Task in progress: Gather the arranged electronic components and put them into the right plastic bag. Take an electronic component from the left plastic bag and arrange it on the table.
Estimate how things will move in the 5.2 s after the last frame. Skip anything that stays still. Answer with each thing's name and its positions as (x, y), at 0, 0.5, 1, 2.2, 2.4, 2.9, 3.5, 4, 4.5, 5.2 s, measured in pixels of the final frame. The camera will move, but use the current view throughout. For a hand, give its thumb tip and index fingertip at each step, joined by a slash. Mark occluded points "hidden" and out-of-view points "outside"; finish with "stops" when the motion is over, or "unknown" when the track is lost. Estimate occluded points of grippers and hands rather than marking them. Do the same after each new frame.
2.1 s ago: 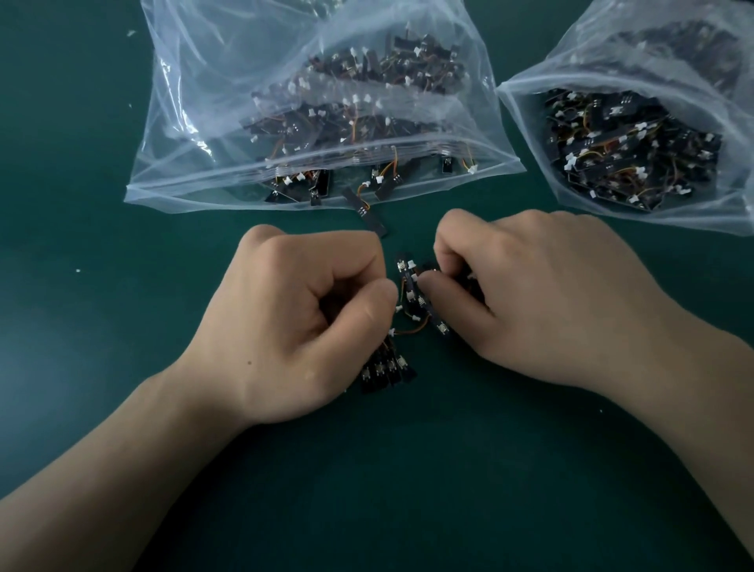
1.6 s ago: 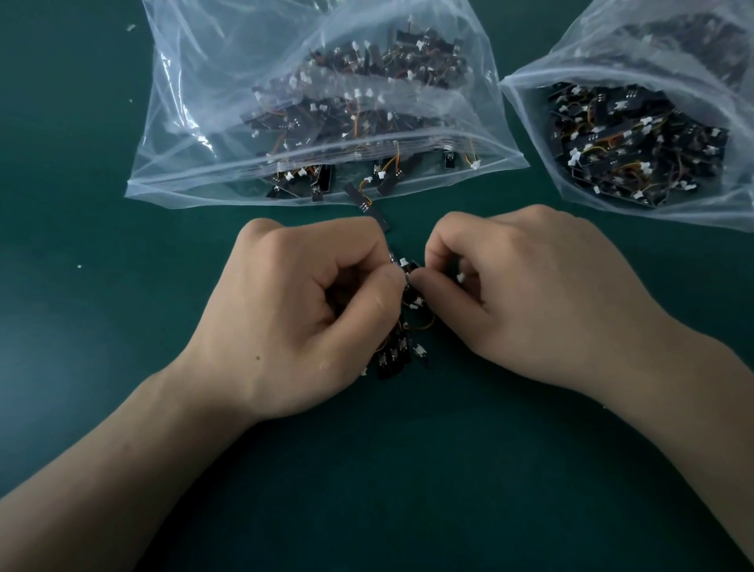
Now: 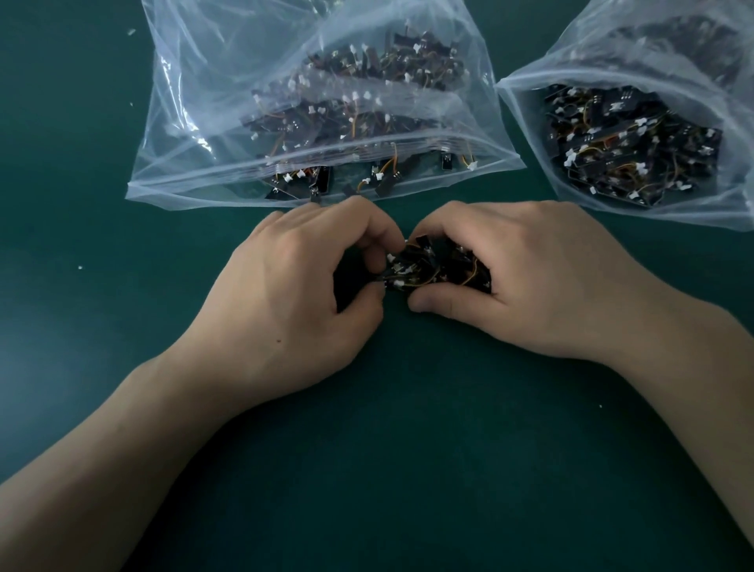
bunch of black wired circuit strips: (434, 264) (436, 268) (430, 263) (552, 115) (563, 125) hidden hidden hidden hidden hidden
smaller clear zip bag of components: (642, 114) (642, 114) (642, 114) (652, 92) (651, 92) (642, 100) (646, 104) stops
left hand: (373, 290)/(394, 251) (387, 269)/(372, 242) (384, 265)/(394, 242) (382, 262)/(398, 242) (385, 267)/(398, 244) (382, 264)/(398, 246) (342, 231)/(358, 198) (357, 245)/(361, 199) (355, 243)/(367, 203) (371, 202)/(363, 228)
right hand: (412, 293)/(417, 245) (401, 289)/(414, 248) (415, 268)/(435, 252) (549, 132)/(570, 121) (554, 129)/(549, 108) (531, 150)/(573, 136) (490, 172)/(482, 170) (406, 253)/(406, 174) (429, 243)/(413, 213) (430, 223)/(436, 229)

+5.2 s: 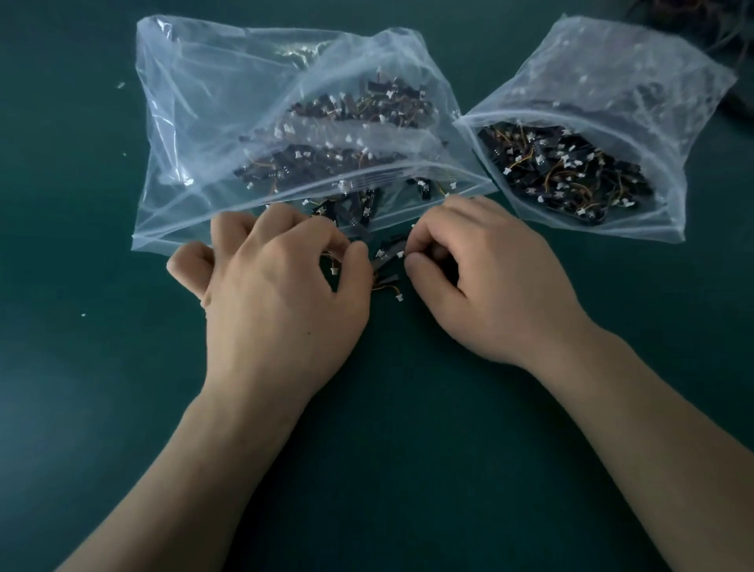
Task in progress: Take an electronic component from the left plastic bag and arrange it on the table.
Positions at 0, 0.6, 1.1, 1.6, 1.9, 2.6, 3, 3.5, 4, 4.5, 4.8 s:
black circuit strip with orange wire: hidden hidden hidden hidden hidden hidden hidden hidden (346, 286) (339, 297) (335, 300)
black circuit strip with orange wire: hidden hidden hidden hidden (391, 310) (387, 330) (382, 327) (385, 338) stops
black circuit strip with orange wire: hidden hidden hidden hidden hidden (390, 289) (383, 289) (382, 278) (397, 315) (404, 316) (409, 321)
left hand: (357, 239)/(351, 261) (380, 267)/(366, 271) (375, 254)/(364, 262) (381, 262)/(374, 252) (391, 269)/(378, 261) (382, 306)/(377, 297) (360, 295)/(373, 263) (341, 284)/(350, 255) (339, 304)/(357, 292) (353, 298)/(340, 297) (346, 297)/(344, 296)
right hand: (412, 253)/(418, 257) (420, 265)/(420, 257) (392, 298)/(407, 296) (401, 291)/(402, 286) (404, 287)/(393, 277) (408, 283)/(407, 286) (403, 287)/(408, 275) (402, 289)/(401, 285) (415, 309)/(443, 321) (408, 312)/(444, 324) (413, 296)/(447, 315)

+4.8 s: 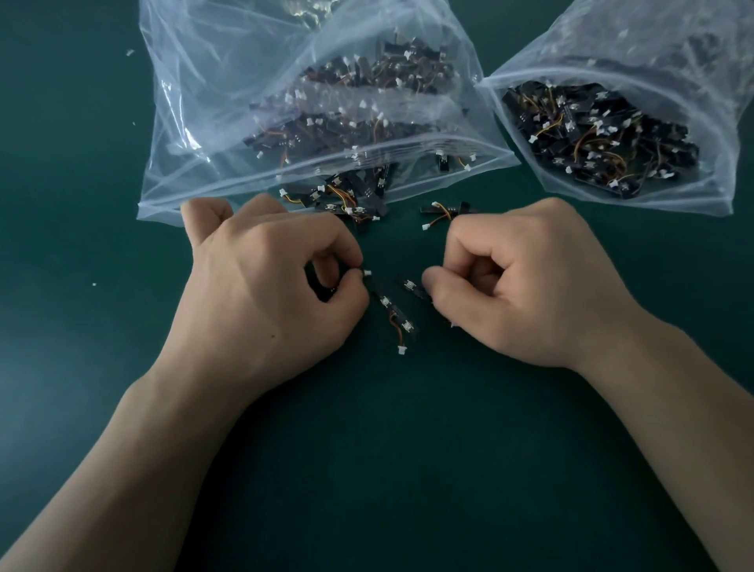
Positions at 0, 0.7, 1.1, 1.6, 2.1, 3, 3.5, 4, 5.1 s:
black circuit strip with orange wire: (346, 272) (337, 295) (334, 311) (336, 319) (339, 327) (331, 336) (340, 358) (350, 360) hidden
black circuit strip with orange wire: (397, 315) (397, 315) (397, 315) (390, 334) (380, 343) (373, 342) (371, 342) (376, 342) (388, 360)
black circuit strip with orange wire: (423, 295) (425, 297) (426, 309) (409, 336) (397, 350) (405, 333) (405, 354) (404, 359) (401, 362)
left hand: (358, 270)/(355, 269) (360, 302)/(365, 295) (342, 317)/(352, 309) (343, 300)/(362, 305) (340, 339)/(355, 330) (337, 339)/(334, 331) (338, 339)/(328, 332) (361, 335)/(379, 313) (373, 339)/(369, 332)
right hand: (428, 269)/(464, 290) (468, 277)/(412, 276) (440, 302)/(415, 284) (421, 323)/(386, 309) (407, 341)/(397, 332) (404, 325)/(405, 320) (391, 364)/(386, 326) (398, 340)/(409, 337) (396, 346)/(400, 338)

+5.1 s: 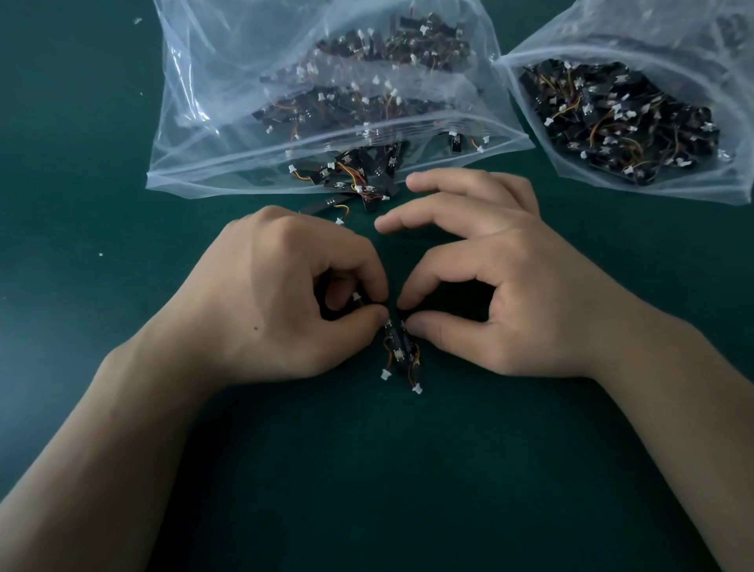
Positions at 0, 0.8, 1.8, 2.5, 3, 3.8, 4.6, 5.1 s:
black circuit strip with orange wire: hidden (372, 343) (348, 357) stops
black circuit strip with orange wire: (395, 339) hidden (383, 350) stops
black circuit strip with orange wire: hidden hidden hidden hidden hidden (469, 202) (462, 224) (431, 275)
left hand: (380, 317)/(376, 311) (383, 325)/(380, 321) (347, 316)/(334, 317) (384, 318)/(375, 320) (397, 309)/(388, 307) (328, 208)/(338, 199) (345, 231)/(356, 218) (347, 235)/(357, 220)
right hand: (403, 325)/(407, 318) (403, 332)/(408, 324) (408, 333)/(412, 319) (395, 353)/(416, 325) (411, 326)/(416, 311) (467, 214)/(448, 181) (470, 190)/(480, 203) (475, 278)/(485, 281)

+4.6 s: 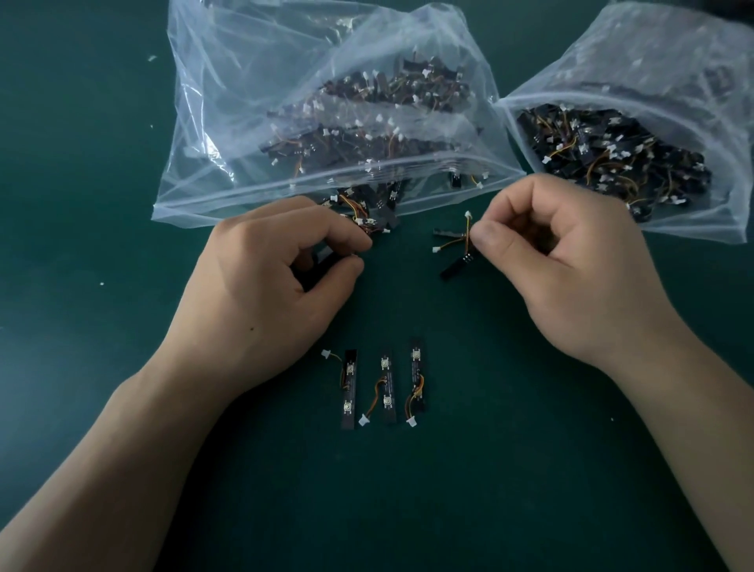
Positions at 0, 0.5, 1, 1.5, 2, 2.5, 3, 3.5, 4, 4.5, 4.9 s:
black circuit strip with orange wire: (464, 259) (435, 312) (430, 323) (458, 318) (453, 321) (447, 352) (447, 367) (471, 361) stops
black circuit strip with orange wire: (455, 235) (455, 235) (455, 235) (455, 235) (455, 235) (455, 235) (455, 235) (455, 235) (465, 243) (414, 284) (410, 286)
left hand: (347, 264)/(360, 251) (350, 268)/(360, 254) (356, 269)/(364, 258) (355, 270)/(365, 259) (353, 270)/(364, 259) (353, 271)/(364, 261) (353, 271)/(363, 259) (356, 270)/(364, 261) (357, 270)/(365, 260) (379, 258)/(376, 188) (396, 278)/(395, 268)
right hand: (473, 227)/(482, 240) (479, 318)/(489, 320) (445, 342)/(440, 326) (474, 311)/(511, 322) (456, 335)/(449, 303) (445, 375)/(449, 336) (445, 398)/(453, 349) (470, 309)/(481, 305) (475, 244)/(475, 254) (433, 279)/(424, 217) (422, 285)/(433, 281)

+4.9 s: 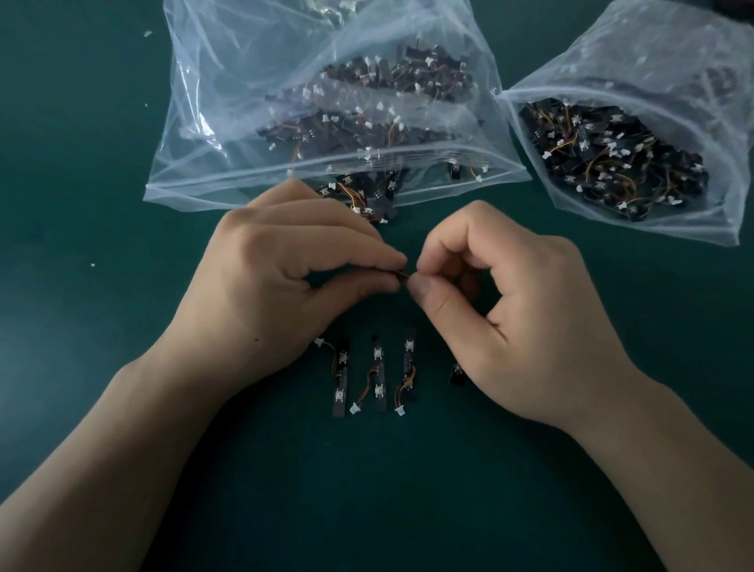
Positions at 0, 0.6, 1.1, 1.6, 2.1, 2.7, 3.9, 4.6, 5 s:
black circuit strip with orange wire: (459, 368) (459, 368) (459, 368) (459, 368) (467, 345) (460, 325) (449, 326) stops
black circuit strip with orange wire: (404, 276) (399, 284) (402, 295) (442, 284) (435, 316) (431, 315) (432, 322) (441, 350) (436, 357)
left hand: (391, 268)/(390, 259) (379, 263)/(385, 255) (381, 282)/(386, 259) (358, 246)/(369, 244) (356, 245)/(368, 245) (356, 248)/(368, 246) (358, 254)/(369, 254) stops
right hand: (416, 276)/(427, 272) (418, 286)/(428, 282) (424, 294)/(429, 293) (453, 289)/(455, 286) (451, 381)/(490, 322) (446, 335)/(431, 279) (443, 340)/(409, 275) (452, 342)/(428, 297) (440, 352)/(421, 299)

